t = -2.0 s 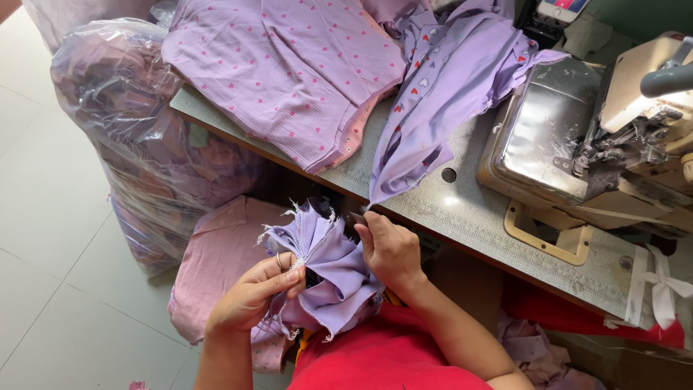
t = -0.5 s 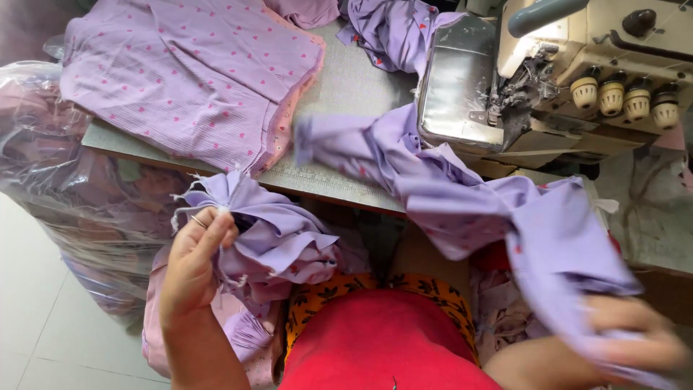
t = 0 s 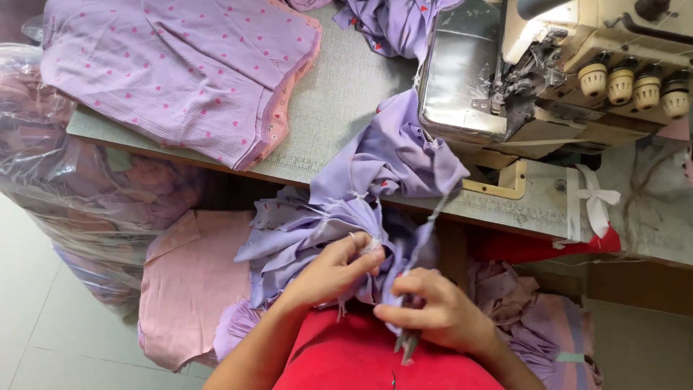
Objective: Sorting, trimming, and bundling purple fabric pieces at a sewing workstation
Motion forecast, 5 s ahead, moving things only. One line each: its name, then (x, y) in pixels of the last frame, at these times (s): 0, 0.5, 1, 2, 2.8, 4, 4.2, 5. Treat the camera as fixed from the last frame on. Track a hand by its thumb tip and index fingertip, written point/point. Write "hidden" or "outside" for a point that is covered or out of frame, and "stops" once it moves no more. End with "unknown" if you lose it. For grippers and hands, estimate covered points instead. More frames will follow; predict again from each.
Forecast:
bundle of purple fabric pieces: (309, 244) (320, 247) (331, 245) (361, 233) (262, 257) (268, 253) (324, 252) (324, 263)
purple heart-print fabric piece: (390, 157) (388, 160) (388, 156) (388, 156) (372, 156) (406, 244) hidden hidden
pink thread snips: (408, 342) (399, 326) (432, 279) (487, 202) (470, 165) (413, 311) (363, 326) (382, 199)
left hand: (381, 252)/(375, 265) (384, 260)/(374, 278) (375, 246)/(370, 257) (375, 236)/(369, 247) (193, 266)/(199, 276) (318, 248)/(315, 260) (370, 258)/(355, 256) (358, 276)/(356, 271)
right hand: (391, 318)/(383, 314) (383, 296)/(378, 288) (419, 266)/(416, 245) (454, 198)/(481, 183) (457, 151)/(474, 153) (386, 307)/(394, 298) (351, 310)/(352, 305) (372, 201)/(383, 189)

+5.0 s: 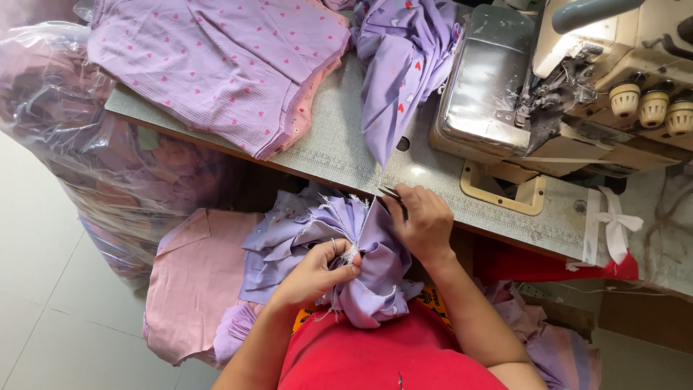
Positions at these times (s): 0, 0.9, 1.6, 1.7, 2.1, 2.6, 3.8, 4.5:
bundle of purple fabric pieces: (330, 255) (300, 241) (295, 252) (281, 250) (258, 248) (285, 234) (293, 273) (307, 264)
chain of purple heart-print fabric pieces: (403, 67) (403, 67) (403, 67) (403, 67) (363, 135) (429, 264) hidden (417, 267)
pink thread snips: (394, 198) (429, 251) (437, 199) (411, 168) hidden hidden (361, 229) hidden
left hand: (362, 271)/(360, 266) (258, 252)/(243, 242) (239, 263)/(226, 253) (230, 267)/(220, 252) (164, 248)/(192, 246) (248, 231)/(251, 230) (291, 316)/(286, 297) (289, 293)/(288, 278)
right hand: (384, 199)/(396, 189) (403, 255)/(408, 235) (407, 202)/(414, 182) (384, 172)/(407, 143) (382, 253)/(371, 250) (499, 265)/(488, 267) (352, 234)/(337, 227) (501, 288)/(492, 282)

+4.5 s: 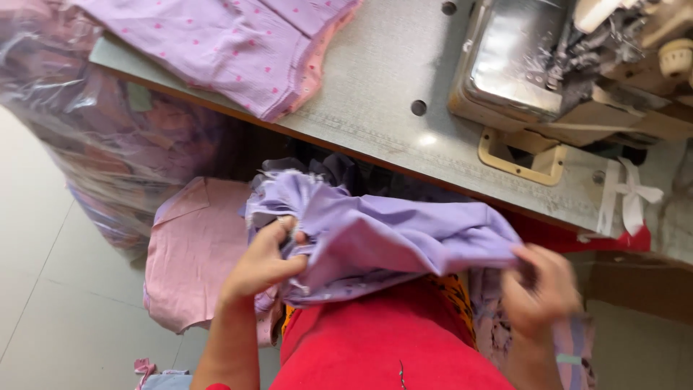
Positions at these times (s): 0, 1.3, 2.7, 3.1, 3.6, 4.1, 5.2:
bundle of purple fabric pieces: (319, 233) (328, 219) (345, 235) (339, 233) (334, 234) (184, 215) (305, 225)
chain of purple heart-print fabric pieces: (433, 236) (469, 232) (473, 243) (466, 240) (465, 247) (451, 252) (453, 252)
pink thread snips: hidden (427, 244) (413, 247) (435, 243) (467, 265) (469, 295) (458, 289)
left hand: (302, 262)/(300, 247) (349, 273)/(361, 250) (342, 249)/(339, 265) (325, 247)/(316, 263) (298, 223)/(291, 239) (145, 206)/(150, 209) (372, 233)/(363, 238)
right hand: (520, 258)/(512, 251) (400, 244)/(399, 242) (412, 254)/(420, 251) (429, 248)/(434, 233) (456, 271)/(461, 280) (481, 302)/(466, 294) (439, 303)/(444, 282)

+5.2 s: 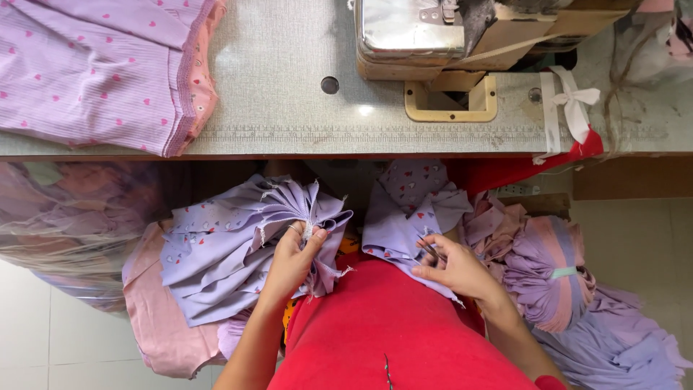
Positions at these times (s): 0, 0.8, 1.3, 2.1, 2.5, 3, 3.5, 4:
bundle of purple fabric pieces: (254, 247) (240, 245) (234, 250) (244, 264) outside (229, 269) stops
chain of purple heart-print fabric pieces: (414, 219) (398, 196) hidden hidden hidden hidden hidden hidden
pink thread snips: (432, 251) (347, 226) (325, 229) (390, 192) (385, 194) hidden hidden hidden
left hand: (325, 231)/(320, 238) (324, 233)/(319, 227) (333, 236)/(327, 226) (185, 280)/(186, 273) outside (330, 253)/(326, 238) (325, 256)/(320, 240) (325, 256)/(325, 246)
right hand: (418, 271)/(417, 249) (337, 242)/(337, 205) (333, 246)/(320, 209) (383, 205)/(365, 191) (382, 203)/(368, 199) (344, 243)/(348, 250) (318, 248)/(333, 260) (317, 247)/(331, 262)

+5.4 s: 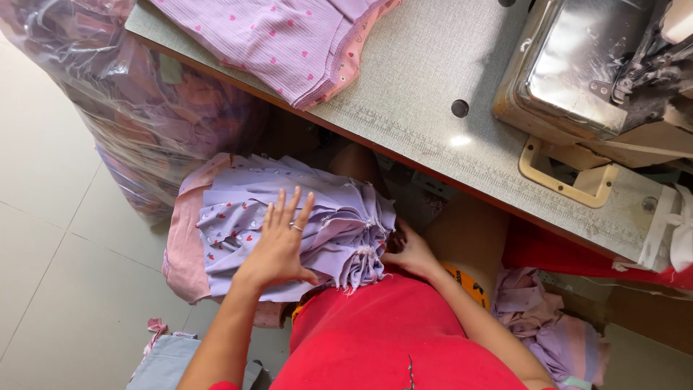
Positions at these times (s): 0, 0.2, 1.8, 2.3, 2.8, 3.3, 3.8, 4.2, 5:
bundle of purple fabric pieces: (298, 225) (287, 222) (264, 209) stops
pink thread snips: (395, 241) hidden outside outside outside outside stops
clear plastic container of sewing tools: hidden hidden outside outside outside outside (511, 163) (515, 159) (485, 158)
small pink fabric scrap: hidden hidden outside outside outside outside (534, 160) (526, 100) (480, 109)
left hand: (320, 286)/(318, 196) (337, 265)/(343, 208) unknown
right hand: (377, 257)/(387, 216) (354, 251)/(356, 216) outside outside outside outside (548, 165)/(540, 158) (549, 157)/(554, 139) (488, 187)/(496, 176)

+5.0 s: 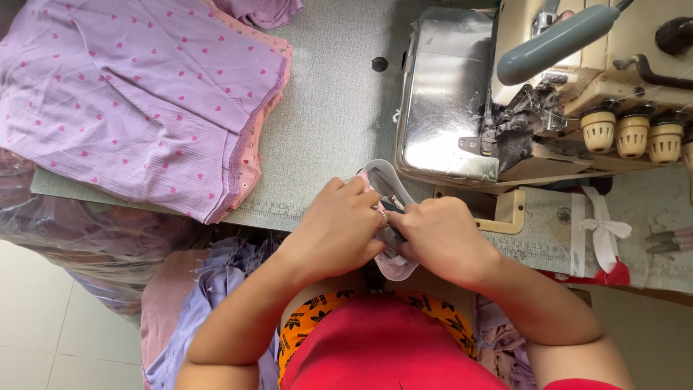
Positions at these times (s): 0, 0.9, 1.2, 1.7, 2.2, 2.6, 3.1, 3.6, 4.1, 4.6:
small pink fabric scrap: (365, 182) (364, 186) (364, 188) (367, 194) (373, 190) (379, 204) (367, 204) stops
white roll of label tape: hidden hidden hidden hidden (397, 220) (478, 213) (513, 261) (551, 280) (556, 291) (572, 293)
left hand: (379, 242)/(368, 232) (363, 238)/(363, 237) (365, 243)/(362, 241) (365, 250)/(359, 250) (372, 246)/(377, 237) (397, 273)/(404, 216) (509, 271)/(521, 266) (545, 292)/(549, 267) (547, 279)/(543, 266) (589, 280)/(573, 269)
right hand: (400, 243)/(405, 230) (386, 219)/(392, 222) (398, 226)/(391, 217) (398, 245)/(390, 227) (395, 241)/(392, 214) (484, 232)/(462, 206) (492, 278)/(495, 241) (547, 287)/(554, 268) (547, 298)/(553, 283) (570, 297)/(556, 287)

